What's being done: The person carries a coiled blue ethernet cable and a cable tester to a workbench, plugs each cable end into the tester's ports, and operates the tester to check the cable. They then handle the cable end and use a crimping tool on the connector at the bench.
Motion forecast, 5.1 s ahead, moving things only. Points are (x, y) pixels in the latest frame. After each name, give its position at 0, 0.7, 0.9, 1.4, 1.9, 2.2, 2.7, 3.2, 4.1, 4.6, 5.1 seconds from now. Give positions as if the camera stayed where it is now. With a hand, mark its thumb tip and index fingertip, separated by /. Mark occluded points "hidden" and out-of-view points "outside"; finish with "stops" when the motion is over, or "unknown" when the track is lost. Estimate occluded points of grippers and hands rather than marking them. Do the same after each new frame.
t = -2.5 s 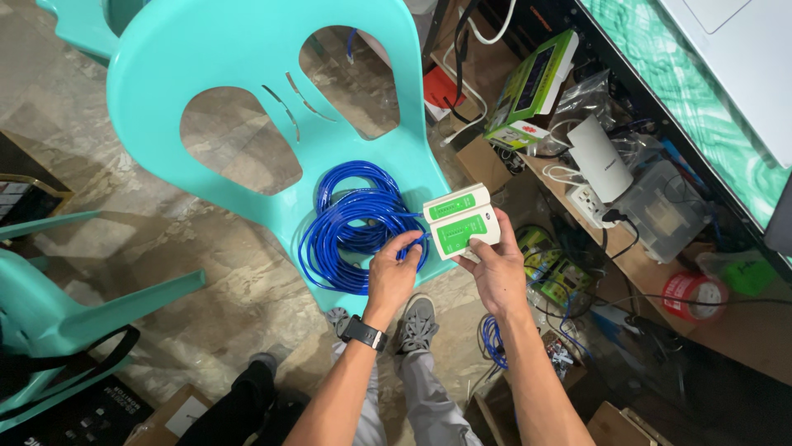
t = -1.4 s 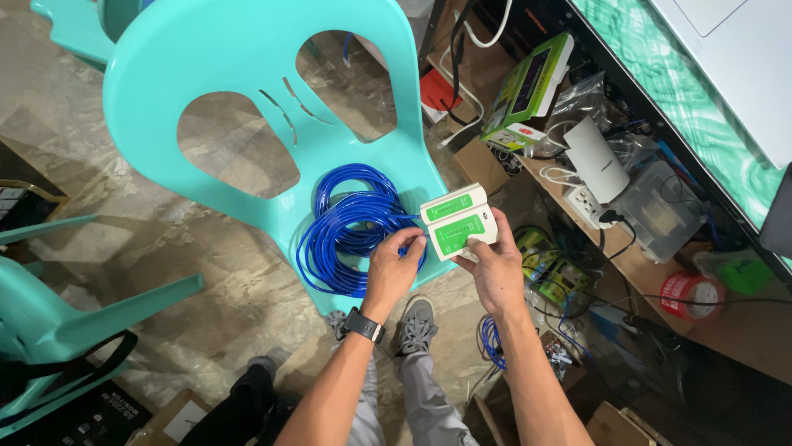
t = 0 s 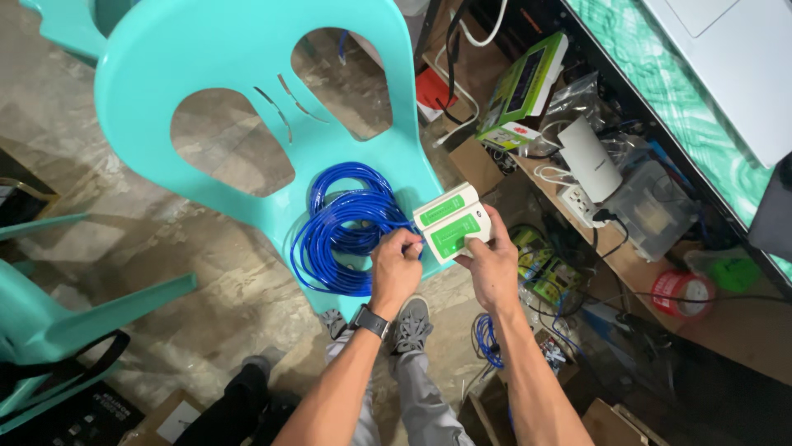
left hand: (420, 244)/(417, 239) (418, 237)/(417, 230) (419, 238)/(417, 231) (390, 249)/(382, 239) (393, 259)/(388, 250) (391, 258)/(388, 252) (403, 224)/(402, 209) (408, 215)/(411, 213) (378, 283)/(381, 270) (392, 285)/(396, 269) (404, 260)/(404, 237)

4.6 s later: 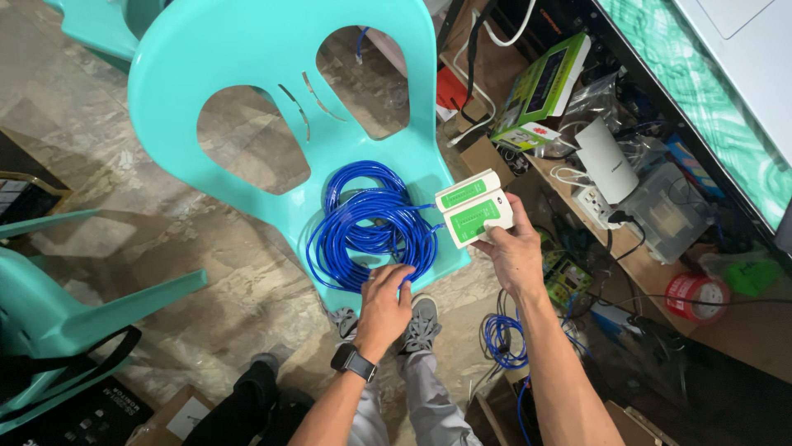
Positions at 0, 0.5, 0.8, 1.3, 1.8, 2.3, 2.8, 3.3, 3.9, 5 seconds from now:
white and green cable tester: (474, 208) (473, 210) (472, 210) (472, 211) (471, 213) (460, 221) (468, 224) (462, 216) stops
large coiled blue ethernet cable: (371, 240) (370, 241) (370, 241) (369, 241) (369, 240) (365, 243) (368, 240) (355, 238) stops
left hand: (408, 284)/(412, 268) (421, 260)/(422, 236) (425, 258)/(426, 236) (425, 259)/(426, 237) (429, 245)/(426, 225) (435, 247)/(431, 244) (417, 262)/(427, 248) (419, 277)/(436, 265) (399, 274)/(425, 260) (392, 249)/(410, 243)
right hand: (487, 225)/(494, 194) (488, 226)/(493, 194) (491, 227)/(493, 195) (491, 227)/(493, 196) (485, 226)/(492, 198) (477, 232)/(480, 202) (478, 244)/(482, 218) (475, 240)/(489, 209) stops

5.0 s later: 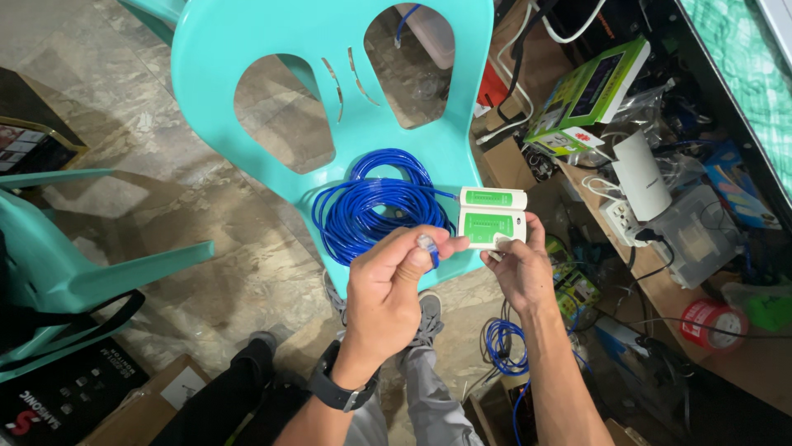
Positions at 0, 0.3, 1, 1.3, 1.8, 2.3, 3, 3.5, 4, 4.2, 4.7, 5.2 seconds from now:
white and green cable tester: (493, 218) (493, 219) (492, 219) (492, 220) (490, 215) (490, 216) (490, 217) (479, 227) (479, 221) (514, 201) (472, 220) (465, 218)
left hand: (429, 242)/(447, 237) (419, 239)/(440, 229) (428, 225)/(410, 208) (422, 228)/(424, 214) (419, 228)/(429, 218) (417, 226)/(428, 221) (420, 229)/(426, 223) (436, 222)/(430, 206) (434, 221)/(427, 214) (426, 227)/(427, 216) (402, 216)/(407, 209) (395, 213)/(407, 212)
right hand: (503, 245)/(520, 212) (503, 247)/(520, 216) (502, 247)/(519, 214) (504, 246)/(520, 213) (500, 242)/(517, 210) (500, 243)/(517, 210) (500, 242)/(516, 211) (503, 249)/(508, 206) (509, 237)/(515, 204) (531, 222)/(531, 191) (493, 241)/(504, 197) (483, 239)/(497, 197)

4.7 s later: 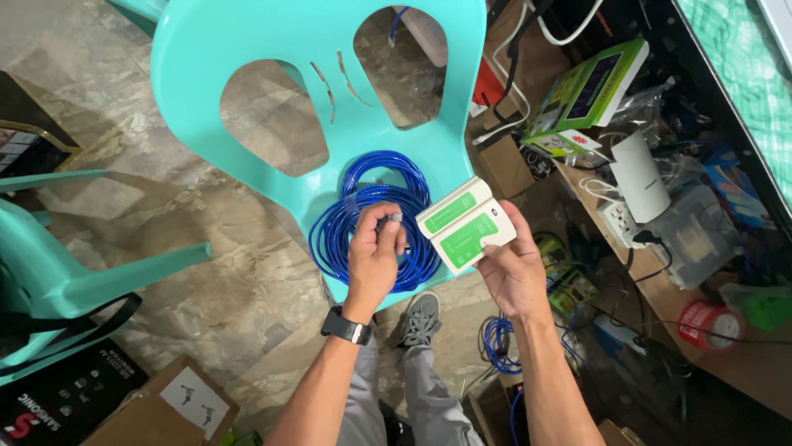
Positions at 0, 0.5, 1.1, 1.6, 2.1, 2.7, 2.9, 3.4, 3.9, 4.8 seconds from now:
white and green cable tester: (467, 224) (460, 222) (460, 224) (457, 223) (463, 223) (527, 230) (575, 264) (417, 287) hidden hidden
large coiled blue ethernet cable: (374, 240) (372, 241) (371, 239) (371, 239) (372, 240) (384, 280) (363, 381) hidden hidden hidden
left hand: (396, 221)/(401, 214) (389, 219)/(401, 217) (390, 223)/(401, 218) (387, 220)/(400, 217) (387, 229)/(396, 223) (394, 300)/(405, 286) (376, 381)/(395, 347) unknown
right hand: (488, 247)/(500, 202) (479, 244)/(492, 201) (477, 247)/(491, 203) (474, 247)/(487, 202) (481, 246)/(497, 202) (562, 265)/(587, 192) (633, 304)/(667, 197) (556, 374)/(569, 114) unknown

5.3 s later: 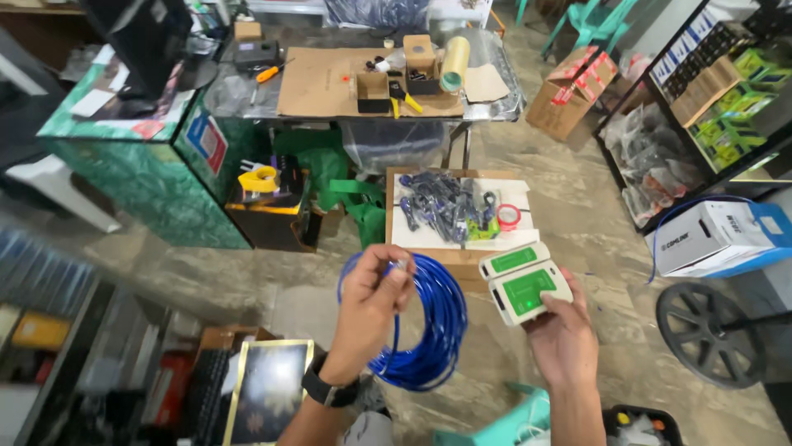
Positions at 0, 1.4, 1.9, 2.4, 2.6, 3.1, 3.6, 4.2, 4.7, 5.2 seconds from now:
white and green cable tester: (525, 282) (348, 38) (337, 42) (351, 56) (354, 57) (353, 57) (361, 60) (349, 68) stops
large coiled blue ethernet cable: (403, 318) (300, 32) (299, 35) (305, 36) (306, 38) (307, 41) (312, 52) (305, 45) (302, 44) (299, 39)
left hand: (403, 272)/(404, 260) (306, 32)/(306, 27) (308, 40)/(310, 35) (318, 43)/(318, 38) (320, 45)/(321, 40) (320, 47)/(321, 44) (322, 65)/(323, 49) (311, 53)/(312, 47) stops
right hand: (548, 301)/(558, 271) (354, 39)/(366, 31) (339, 43)/(353, 36) (354, 57)/(367, 48) (357, 58)/(368, 48) (357, 58)/(368, 49) (364, 61)/(378, 52) (353, 70)/(364, 58) stops

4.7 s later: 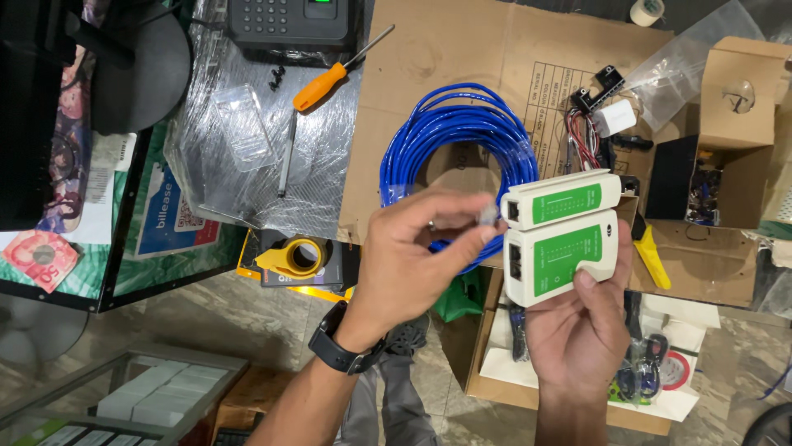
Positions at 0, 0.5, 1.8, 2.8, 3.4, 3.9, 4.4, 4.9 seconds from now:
white and green cable tester: (562, 238) (566, 244) (591, 228) (606, 226) (677, 253) (658, 253) (647, 236) (653, 232)
large coiled blue ethernet cable: (459, 176) (458, 172) (460, 169) (464, 175) (475, 173) (471, 172) (463, 173) (476, 167)
left hand: (486, 232)/(489, 201) (491, 253)/(496, 242) (514, 260)/(524, 246) (510, 217)/(522, 198) (564, 219)/(566, 215) (568, 194)/(574, 181) (578, 198)/(584, 184) (587, 227)/(640, 177)
right hand: (582, 276)/(620, 223) (585, 288)/(626, 230) (611, 272)/(660, 219) (615, 269)/(678, 225) (666, 291)/(746, 267) (663, 290)/(717, 264) (650, 272)/(700, 241) (649, 274)/(711, 240)

